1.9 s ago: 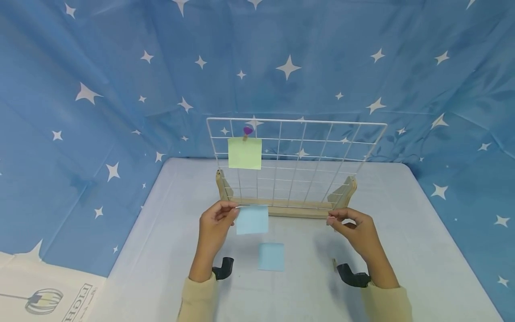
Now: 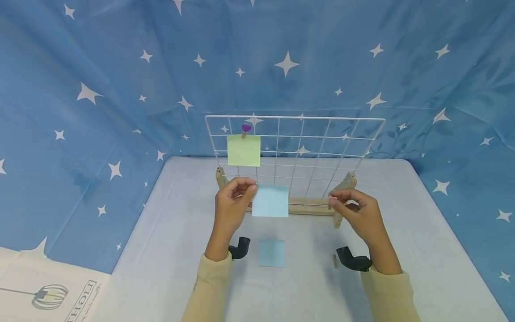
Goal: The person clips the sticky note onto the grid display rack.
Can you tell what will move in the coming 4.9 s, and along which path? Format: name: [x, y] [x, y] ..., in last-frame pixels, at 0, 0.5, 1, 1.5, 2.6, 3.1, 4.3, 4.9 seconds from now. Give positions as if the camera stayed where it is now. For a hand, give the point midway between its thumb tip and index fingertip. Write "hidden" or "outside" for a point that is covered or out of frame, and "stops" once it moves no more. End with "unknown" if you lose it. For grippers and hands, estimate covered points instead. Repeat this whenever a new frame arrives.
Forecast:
light blue sticky note: [270, 201] [273, 197] [273, 193] [275, 189] [283, 178] [284, 175] [284, 169] [286, 166]
wooden clip with pink heart: [332, 202] [331, 199] [330, 196] [329, 193] [326, 184] [324, 180] [319, 170] [316, 166]
left hand: [260, 186] [263, 181] [262, 177] [264, 173] [273, 162] [274, 159] [274, 154] [276, 151]
right hand: [336, 199] [336, 196] [333, 193] [333, 189] [330, 179] [328, 176] [323, 165] [321, 161]

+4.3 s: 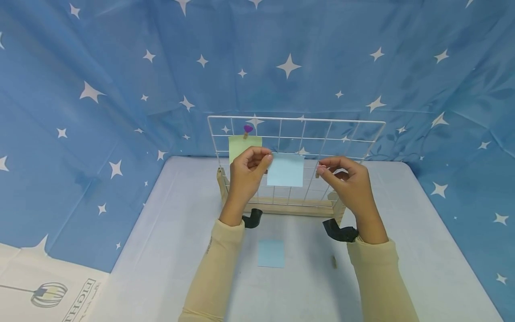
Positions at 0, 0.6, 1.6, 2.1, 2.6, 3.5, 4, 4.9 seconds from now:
light blue sticky note: [286, 170] [287, 167] [290, 159] [290, 157] [290, 154] [290, 153] [290, 153] [289, 149]
wooden clip with pink heart: [319, 171] [317, 167] [316, 158] [312, 150] [306, 146] [301, 138] [298, 136] [292, 136]
left hand: [275, 154] [277, 152] [279, 145] [280, 142] [279, 139] stops
right hand: [324, 167] [322, 163] [320, 153] [317, 146] [312, 141] [308, 133] [303, 131] [296, 131]

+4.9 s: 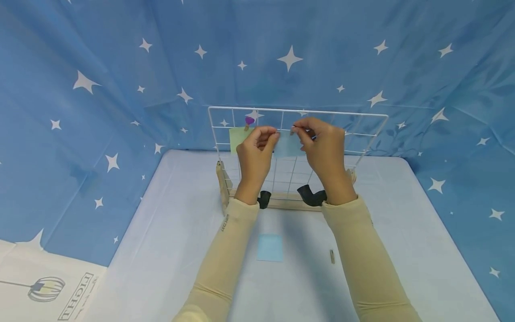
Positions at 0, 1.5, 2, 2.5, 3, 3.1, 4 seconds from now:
left hand: [282, 132] [273, 139] [271, 151] [269, 162] [267, 172] [266, 174] [267, 189]
right hand: [297, 125] [314, 137] [321, 146] [326, 157] [328, 170] [328, 172] [328, 187]

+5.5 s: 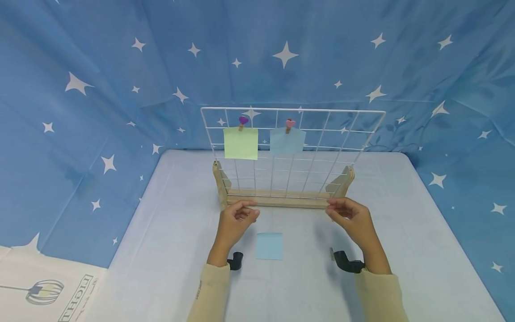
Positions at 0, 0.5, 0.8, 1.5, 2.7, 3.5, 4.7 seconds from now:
left hand: [262, 209] [263, 215] [262, 217] [261, 223] [262, 234] stops
right hand: [332, 208] [333, 218] [334, 222] [334, 233] [338, 249] [337, 252] [345, 245]

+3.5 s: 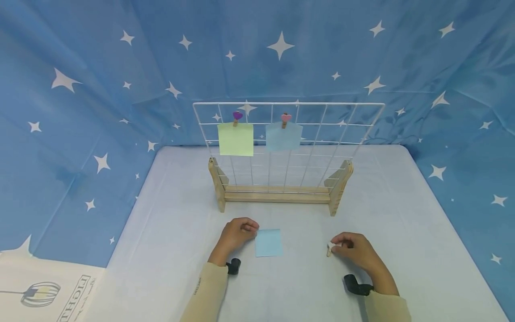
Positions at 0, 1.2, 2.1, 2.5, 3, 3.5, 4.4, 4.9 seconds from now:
light blue sticky note: [269, 242] [266, 243] [271, 229] [273, 227] [277, 224] [277, 223] [281, 218] [284, 215]
wooden clip with white heart: [329, 250] [339, 245] [346, 235] [349, 234] [347, 229] [348, 225] [350, 218] [348, 215]
left hand: [260, 231] [260, 233] [264, 218] [266, 215] [269, 211] [270, 210] [273, 205] [276, 201]
right hand: [336, 247] [344, 240] [352, 231] [354, 230] [353, 224] [352, 221] [355, 213] [353, 210]

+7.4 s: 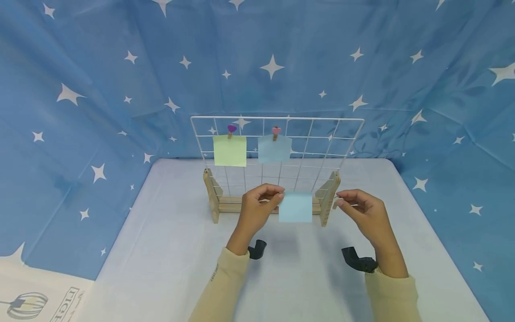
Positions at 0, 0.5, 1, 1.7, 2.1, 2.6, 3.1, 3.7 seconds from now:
light blue sticky note: [295, 207] [298, 204] [299, 198] [302, 188] [302, 183] [304, 178] [309, 174] [313, 168]
wooden clip with white heart: [336, 203] [337, 198] [338, 192] [337, 182] [336, 178] [336, 174] [337, 168] [339, 164]
left hand: [288, 194] [291, 190] [292, 184] [294, 174] [292, 170] [295, 166] [300, 161] [305, 155]
right hand: [341, 199] [343, 194] [343, 188] [343, 178] [342, 176] [343, 170] [345, 164] [346, 159]

